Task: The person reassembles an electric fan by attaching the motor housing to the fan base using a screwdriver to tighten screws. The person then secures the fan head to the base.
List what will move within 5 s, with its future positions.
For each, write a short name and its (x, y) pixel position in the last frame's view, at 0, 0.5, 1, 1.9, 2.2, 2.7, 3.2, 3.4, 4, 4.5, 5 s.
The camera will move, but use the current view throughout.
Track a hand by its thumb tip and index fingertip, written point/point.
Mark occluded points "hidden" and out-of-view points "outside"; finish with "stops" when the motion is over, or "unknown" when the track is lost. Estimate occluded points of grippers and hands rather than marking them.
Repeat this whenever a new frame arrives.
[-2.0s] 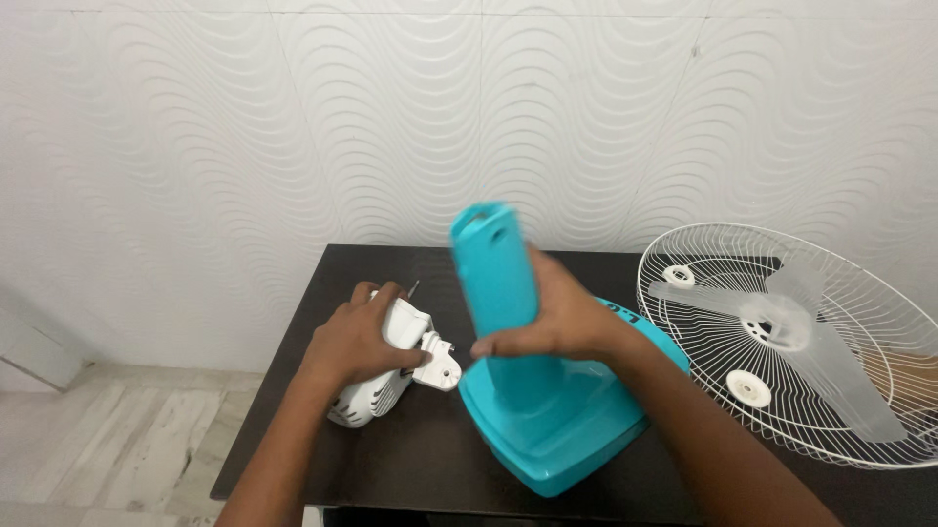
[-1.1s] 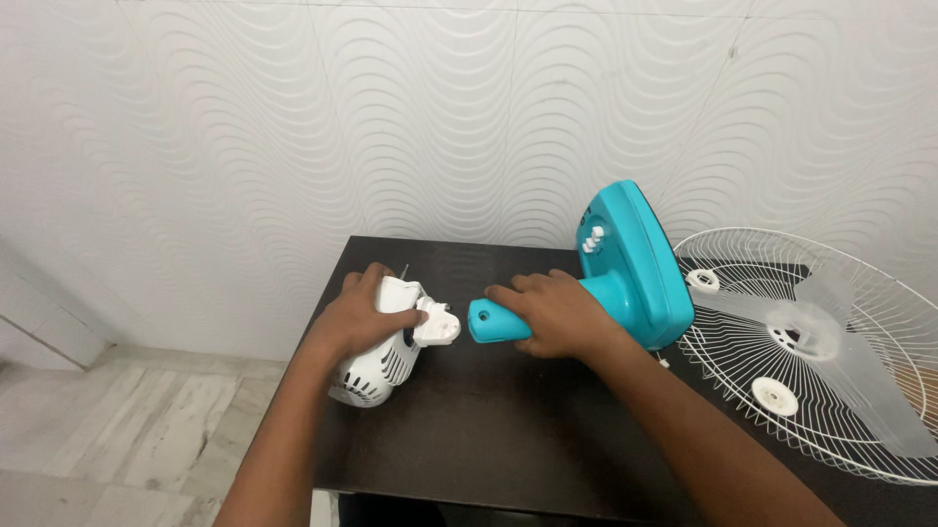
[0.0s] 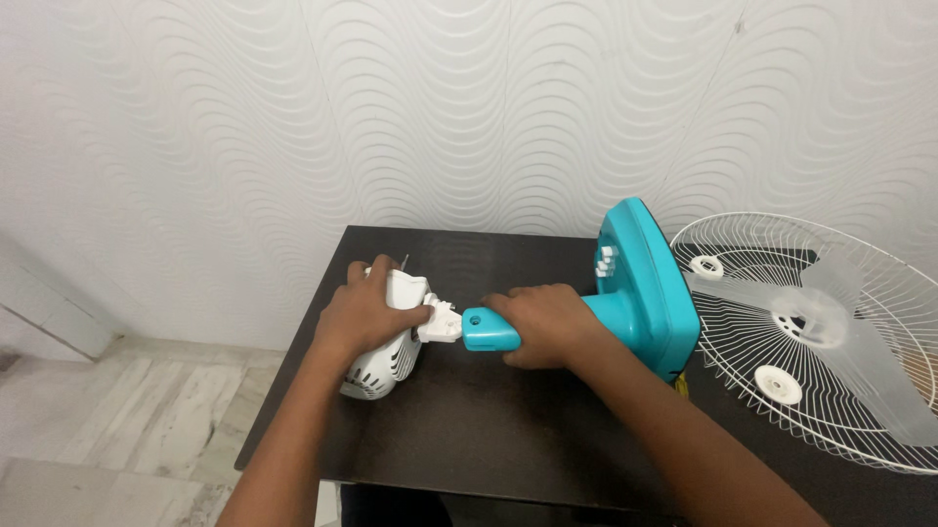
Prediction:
teal fan base with neck: (613, 318) (613, 332) (609, 317) (621, 300) (623, 313) (624, 308) (632, 315) (630, 316) (650, 325) (634, 331) (614, 320)
white fan motor housing: (387, 346) (388, 347) (391, 347) (403, 352) (402, 351) (407, 353) (405, 355) (399, 355) (398, 352) (392, 349) (390, 344)
left hand: (429, 319)/(387, 262) (424, 315)/(383, 265) (427, 315)/(380, 266) (437, 314)/(391, 274) (437, 313)/(388, 272) (443, 313)/(395, 274) (455, 341)/(436, 264) (457, 361)/(455, 301) stops
right hand: (513, 357)/(486, 306) (499, 362)/(483, 304) (501, 348)/(492, 307) (513, 334)/(503, 299) (508, 335)/(504, 283) (489, 353)/(496, 291) (475, 349)/(486, 300) (477, 355)/(488, 308) (521, 364)/(499, 310) (506, 363)/(499, 327) (495, 356)/(489, 321)

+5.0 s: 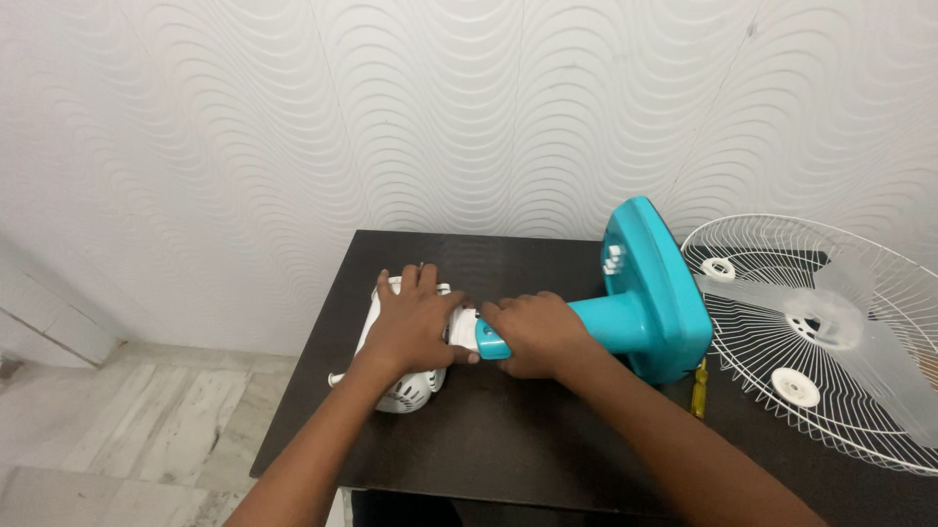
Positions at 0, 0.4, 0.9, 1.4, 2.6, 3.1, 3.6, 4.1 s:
long metal screw: hidden hidden hidden hidden hidden hidden (732, 247) (504, 317)
right hand: (506, 360)/(499, 324) (498, 355)/(499, 326) (502, 352)/(500, 329) (490, 368)/(493, 311) (674, 388)/(683, 376) (680, 391)/(682, 366) (727, 259)/(741, 238) (516, 319)/(510, 304)

